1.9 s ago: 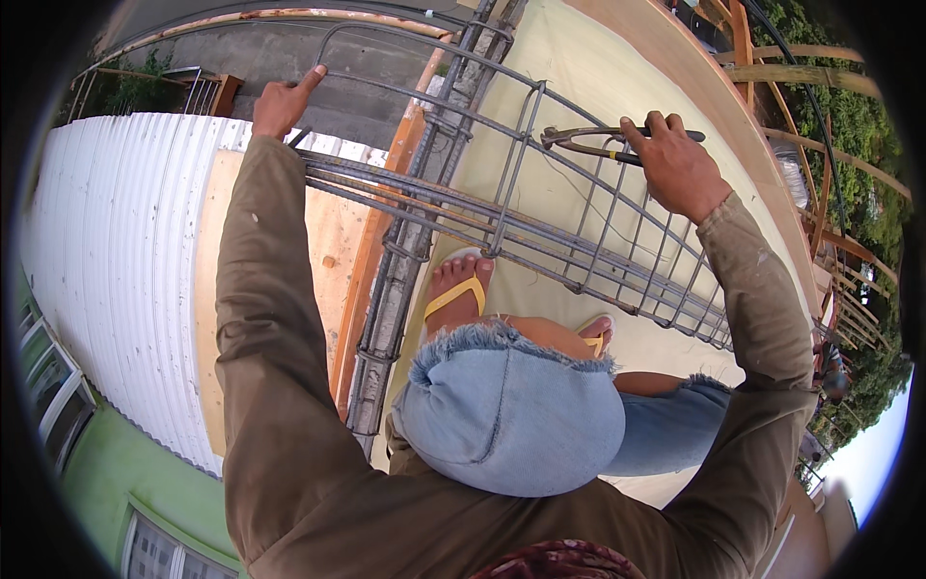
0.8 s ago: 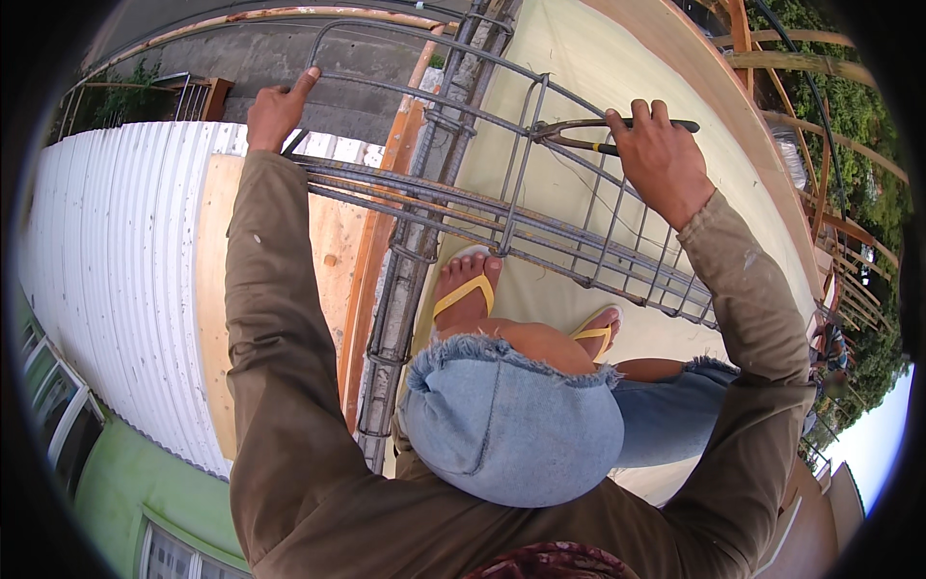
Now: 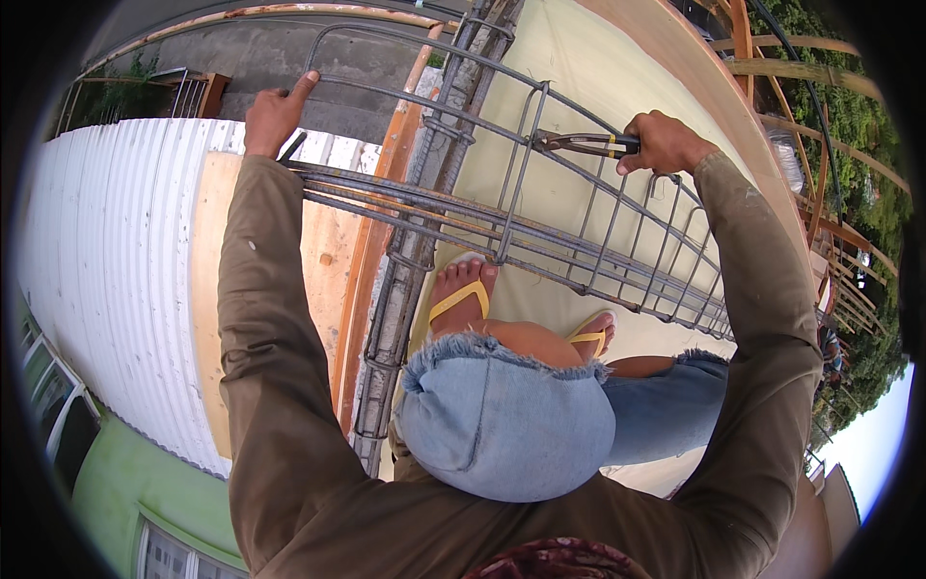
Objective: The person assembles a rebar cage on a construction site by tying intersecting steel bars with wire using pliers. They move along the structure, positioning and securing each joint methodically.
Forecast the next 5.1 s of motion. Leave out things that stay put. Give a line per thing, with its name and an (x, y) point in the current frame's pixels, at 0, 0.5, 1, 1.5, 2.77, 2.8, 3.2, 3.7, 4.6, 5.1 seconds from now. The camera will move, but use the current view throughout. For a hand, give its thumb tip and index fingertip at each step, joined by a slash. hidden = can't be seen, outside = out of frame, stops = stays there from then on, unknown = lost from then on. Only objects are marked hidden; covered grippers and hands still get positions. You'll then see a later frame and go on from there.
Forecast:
black-handled pliers with yellow bands: (596, 143) (601, 151) (604, 125) (606, 168) (596, 183) (594, 185) (603, 144) (599, 166) (606, 164) (605, 171)
thin piece of tie wire: (644, 193) (646, 109) (611, 44) hidden (650, 131) (651, 140) (596, 38) (589, 41) (578, 46) (590, 137)
left hand: (317, 77)/(284, 101) (315, 78)/(282, 104) (301, 87)/(271, 115) (296, 79)/(273, 104) (312, 84)/(276, 107) (313, 84)/(277, 106) (313, 81)/(276, 103) (313, 79)/(279, 102) (311, 76)/(292, 112) (302, 83)/(289, 112)
right hand: (625, 178)/(634, 150) (636, 171)/(626, 135) (634, 118)/(644, 125) (600, 213)/(617, 201) (611, 172)/(625, 217) (610, 182)/(621, 222) (627, 172)/(644, 144) (623, 202)/(633, 177) (636, 187)/(638, 153) (640, 195)/(624, 185)

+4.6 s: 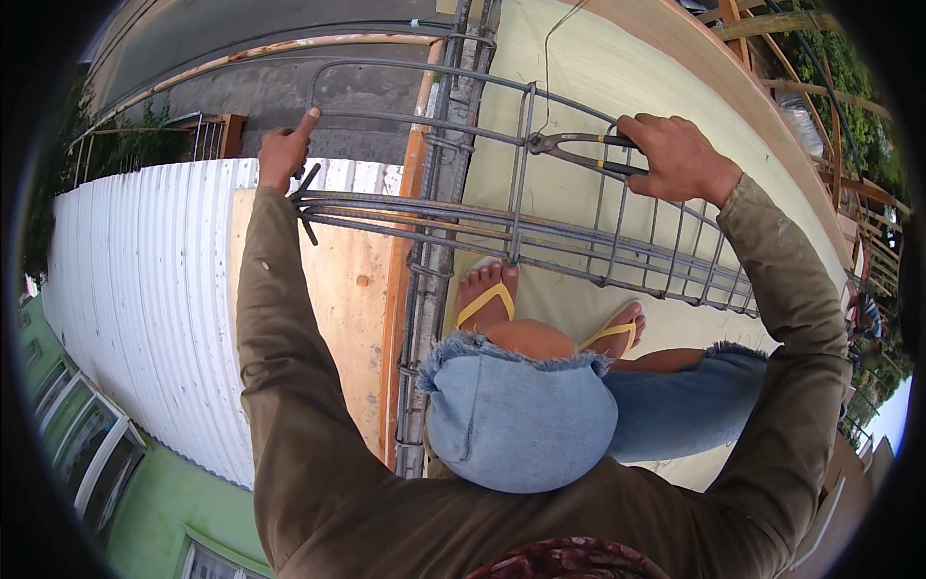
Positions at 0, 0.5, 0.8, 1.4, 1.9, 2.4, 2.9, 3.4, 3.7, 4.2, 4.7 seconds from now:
black-handled pliers with yellow bands: (593, 152) (594, 159) (594, 159) (596, 167) (591, 165) (582, 177) (580, 220) (732, 362) (687, 377) (683, 361) (683, 361)
thin piece of tie wire: (547, 43) (577, 128) (590, 113) (594, 98) (652, 63) (579, 67) (485, 85) (638, 40) (669, 49) (726, 136) (751, 192)
left hand: (316, 112)/(305, 146) (308, 119)/(302, 146) (370, 121)/(352, 110) (576, 136)/(568, 125) (603, 84)/(593, 78) (494, 127)/(492, 115) (512, 140)/(507, 130) (617, 94)/(613, 86) (655, 93)/(650, 81) (758, 230)/(753, 225) (765, 218)/(738, 187)
right hand: (635, 170)/(632, 136) (639, 177)/(624, 170) (645, 182)/(622, 169) (621, 204)/(620, 188) (637, 196)/(632, 157) (612, 220)/(615, 209) (629, 242)/(611, 255) (727, 382)/(726, 379) (674, 379)/(678, 385) (785, 270)/(804, 258) (752, 232)/(741, 225)

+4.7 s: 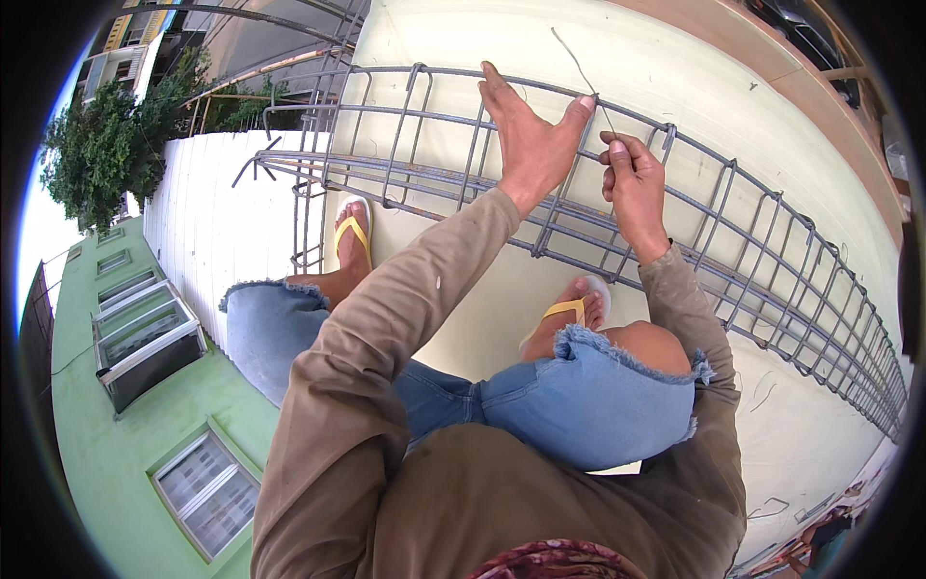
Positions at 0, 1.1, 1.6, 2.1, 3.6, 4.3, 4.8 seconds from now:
thin piece of tie wire: (587, 83) (547, 124) (621, 155) (608, 192) (639, 164) (646, 170) (653, 165)
left hand: (576, 99)/(492, 71) (568, 160)/(563, 165) (604, 179)/(608, 182) (603, 224)/(612, 220) (632, 196)/(635, 189) (643, 192)/(645, 188) (653, 182)/(650, 178)
right hand: (615, 144)/(602, 139) (673, 189)/(676, 180) (668, 185)/(674, 186) (661, 189)/(667, 186) (656, 195)/(666, 195) (652, 196)/(668, 186) (661, 174)/(674, 159)

